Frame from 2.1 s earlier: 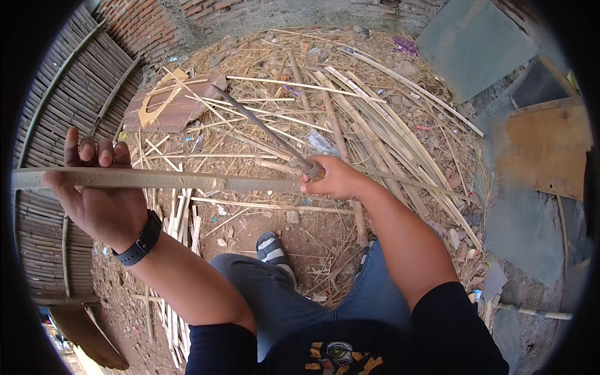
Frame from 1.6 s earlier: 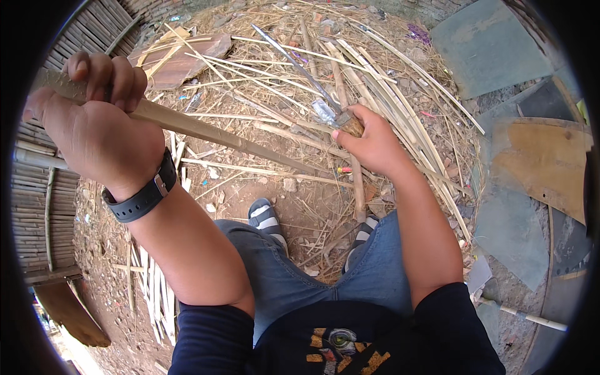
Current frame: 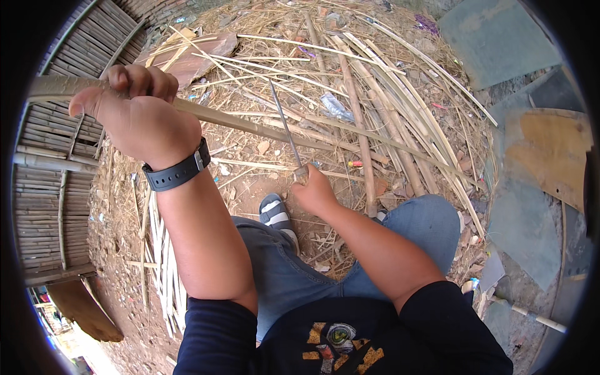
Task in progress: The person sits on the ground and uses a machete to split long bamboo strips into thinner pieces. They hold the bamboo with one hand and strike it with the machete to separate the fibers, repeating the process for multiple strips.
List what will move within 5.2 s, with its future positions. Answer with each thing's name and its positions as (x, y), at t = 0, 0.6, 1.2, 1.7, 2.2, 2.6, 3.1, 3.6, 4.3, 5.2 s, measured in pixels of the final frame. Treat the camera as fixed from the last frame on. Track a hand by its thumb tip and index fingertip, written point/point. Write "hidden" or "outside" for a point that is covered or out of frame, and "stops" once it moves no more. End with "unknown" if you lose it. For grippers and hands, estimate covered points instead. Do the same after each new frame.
machete with wooden handle: (290, 138) (300, 144) (286, 145) (242, 143) (252, 138) (258, 137) (294, 134) (271, 139) (289, 129) (289, 145)
long wide bamboo strip: (192, 110) (189, 112) (186, 114) (185, 125) (183, 129) (179, 129) (195, 119) (181, 127) (187, 122) (182, 115)
left hand: (63, 108)/(127, 76) (64, 116)/(116, 85) (63, 118)/(113, 87) (49, 138)/(87, 131) (48, 144)/(87, 140) (53, 140)/(88, 138) (49, 138)/(90, 130) (53, 142)/(88, 136) (48, 138)/(92, 132) (52, 127)/(99, 120)
right hand: (292, 182)/(300, 170) (295, 185)/(303, 177) (285, 188)/(295, 178) (276, 194)/(281, 179) (280, 193)/(284, 174) (283, 192)/(286, 175) (294, 182)/(297, 171) (286, 188)/(291, 174) (299, 166)/(309, 148) (282, 176)/(284, 174)

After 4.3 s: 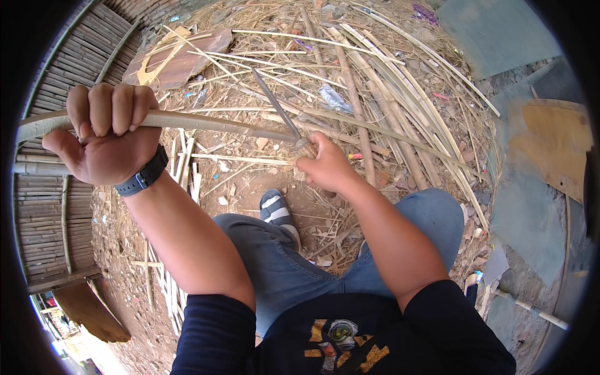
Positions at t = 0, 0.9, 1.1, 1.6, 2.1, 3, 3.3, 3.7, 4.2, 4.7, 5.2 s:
machete with wooden handle: (288, 122) (287, 139) (275, 137) (275, 136) (286, 139) (278, 136) (280, 131) (288, 134) (273, 134) (269, 132) (285, 133)
left hand: (41, 146)/(83, 136) (45, 135)/(89, 123) (46, 132)/(91, 119) (47, 134)/(93, 116) (48, 136)/(93, 120) (50, 135)/(98, 117) (49, 142)/(92, 125) (47, 141)/(90, 124) (49, 143)/(88, 131) (49, 143)/(86, 131) (48, 137)/(87, 126)
right hand: (298, 159)/(309, 141) (280, 171)/(283, 169) (278, 177)/(279, 172) (279, 177)/(280, 173) (284, 172)/(287, 168) (285, 176)/(289, 170) (291, 171)/(297, 153) (296, 179)/(306, 159) (294, 181)/(303, 162) (291, 181)/(300, 160) (296, 181)/(306, 163)

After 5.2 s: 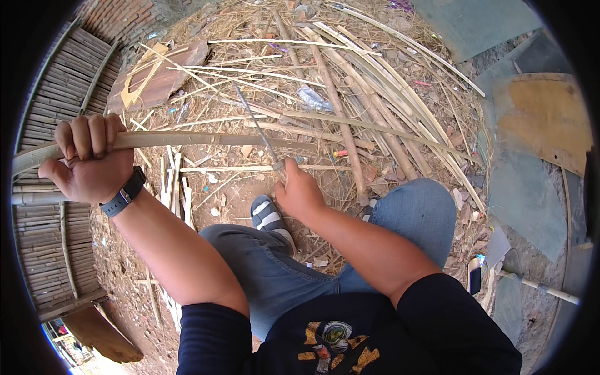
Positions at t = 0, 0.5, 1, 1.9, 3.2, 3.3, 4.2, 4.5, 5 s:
machete with wooden handle: (265, 139) (268, 142) (264, 141) (295, 99) (333, 42) (311, 49) (391, 70) (392, 36) (336, 38)
long wide bamboo strip: (155, 139) (155, 140) (150, 143) (140, 178) (160, 169) (163, 167) (160, 166) (162, 159) (151, 142)
left hand: (39, 170)/(72, 155) (38, 171)/(71, 156) (36, 176)/(63, 168) unknown
right hand: (280, 185)/(289, 166) (285, 186)/(293, 169) (280, 187)/(288, 169) (297, 144)/(310, 135) (356, 93)/(364, 80) (344, 100)/(351, 85) (386, 100)/(394, 96) (382, 78)/(389, 73) (354, 87)/(361, 72)

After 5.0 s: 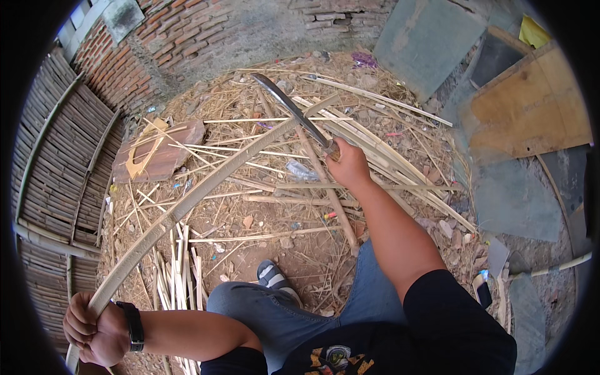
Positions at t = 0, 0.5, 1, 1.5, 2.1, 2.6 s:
machete with wooden handle: (305, 121) (316, 123) (268, 151) (255, 158) (282, 134) (305, 139)
long wide bamboo strip: (173, 216) (177, 225) (179, 219) (183, 210) (179, 201) (179, 221)
right hand: (324, 159)/(328, 145) (330, 160)/(334, 147) (301, 185)/(301, 169) (293, 191)/(293, 173) (298, 176)/(302, 162) (311, 177)/(317, 165)

